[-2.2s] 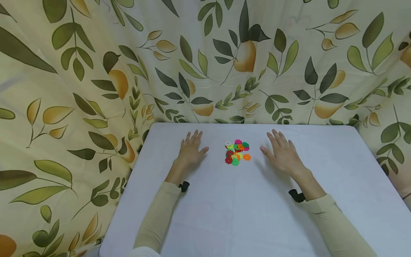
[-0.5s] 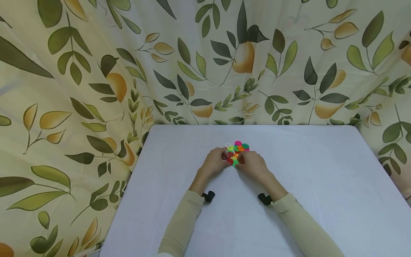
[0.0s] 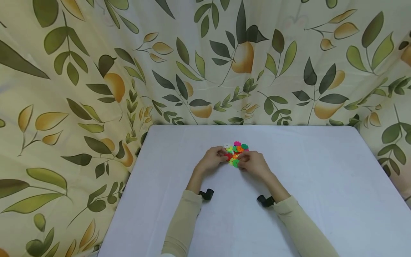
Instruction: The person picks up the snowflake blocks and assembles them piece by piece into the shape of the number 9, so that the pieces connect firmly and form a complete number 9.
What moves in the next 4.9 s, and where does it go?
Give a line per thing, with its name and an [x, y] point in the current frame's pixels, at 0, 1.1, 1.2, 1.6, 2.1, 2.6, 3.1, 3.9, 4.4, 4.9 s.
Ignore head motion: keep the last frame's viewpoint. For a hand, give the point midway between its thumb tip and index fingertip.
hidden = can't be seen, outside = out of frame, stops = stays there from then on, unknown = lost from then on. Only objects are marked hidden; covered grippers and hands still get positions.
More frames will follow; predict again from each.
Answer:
red snowflake block: [229, 156] [227, 153] [227, 153] [227, 152] [227, 152] [224, 153] [219, 152] [220, 152] [223, 152] [225, 152]
green snowflake block: [236, 163] [232, 149] [232, 149] [232, 149] [232, 149] [230, 150] [225, 148] [227, 149] stops
yellow snowflake block: [232, 161] [232, 161] [232, 161] [232, 161] [232, 161] [232, 161] [230, 161] [233, 147] stops
left hand: [235, 157] [233, 149] [233, 149] [234, 149] [234, 149] [231, 149] [226, 147] [229, 147] stops
right hand: [245, 161] [241, 148] [242, 148] [241, 149] [240, 149] [241, 156] [239, 161] [243, 148] stops

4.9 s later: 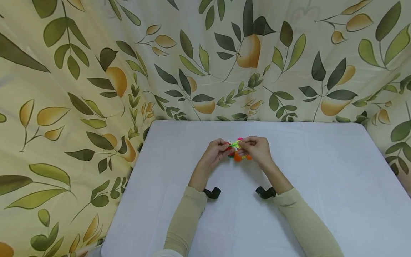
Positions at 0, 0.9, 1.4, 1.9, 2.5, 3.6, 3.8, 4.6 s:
red snowflake block: [229, 148] [226, 155] [222, 153] [222, 154] [222, 153] [223, 154] stops
green snowflake block: [233, 146] [229, 150] [227, 148] stops
orange snowflake block: [238, 157] [238, 157] [238, 157] [238, 151] [238, 145] stops
right hand: [246, 143] [246, 146] [246, 158] [246, 151] [246, 145] [244, 145] [247, 148] [252, 154]

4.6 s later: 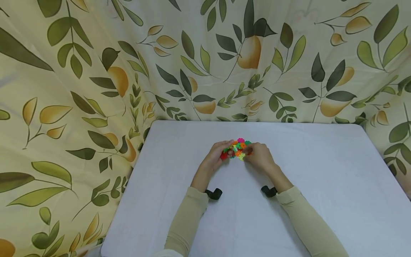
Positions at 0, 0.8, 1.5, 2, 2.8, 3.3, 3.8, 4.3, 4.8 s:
red snowflake block: [223, 156] [223, 158] [225, 160] [226, 162] [222, 161] [226, 166] stops
green snowflake block: [226, 151] [226, 153] [227, 155] [228, 157] [224, 155] [226, 160] stops
yellow snowflake block: [232, 148] [230, 150] hidden hidden [227, 151] [225, 154] stops
orange snowflake block: [237, 146] [234, 148] hidden hidden [231, 148] [229, 150] stops
yellow snowflake block: [241, 156] [242, 144] [241, 145] [240, 146] [235, 144] stops
orange snowflake block: [251, 157] [251, 157] [251, 157] [251, 157] [250, 157] [249, 156] [249, 157] [247, 154] [241, 146]
right hand: [252, 155] [253, 142] [252, 143] [251, 147] [257, 154] [257, 156] [256, 157] [256, 153] [250, 148]

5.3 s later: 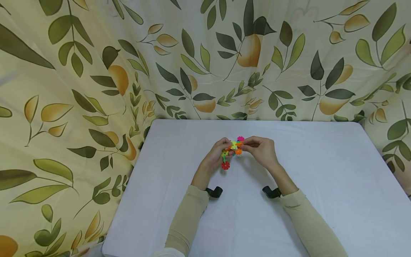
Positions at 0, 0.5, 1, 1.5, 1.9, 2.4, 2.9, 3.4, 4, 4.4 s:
orange snowflake block: [238, 151] [238, 151] [238, 151] [239, 151] [241, 150] [242, 142] [240, 143] stops

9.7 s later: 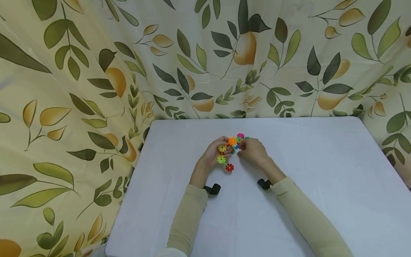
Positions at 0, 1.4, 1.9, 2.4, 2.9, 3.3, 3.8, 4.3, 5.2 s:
red snowflake block: [230, 168] [232, 170] [234, 169] [236, 171] [238, 170] [237, 172] [237, 167] [239, 167] [239, 171]
green snowflake block: [225, 164] hidden hidden hidden hidden [232, 169] [231, 166] [232, 167] [233, 169]
yellow snowflake block: [222, 159] [223, 162] [224, 162] [226, 164] [227, 164] [227, 165] [226, 163] [227, 165] [228, 167]
orange snowflake block: [222, 153] [222, 156] [223, 156] [224, 158] [225, 158] [225, 160] [223, 159] [222, 160] [224, 162]
orange snowflake block: [227, 145] hidden hidden hidden hidden hidden [222, 148] [221, 150] [222, 152]
orange snowflake block: [232, 141] [231, 143] [231, 143] [232, 144] [233, 144] [232, 145] [225, 141] [224, 146] [225, 149]
white snowflake block: [238, 151] [238, 144] [237, 144] [238, 144] [238, 145] [236, 144] [231, 141] [229, 144] [231, 145]
right hand: [247, 151] [248, 144] [247, 143] [247, 144] [247, 145] [246, 144] [251, 140] [252, 143] [246, 139]

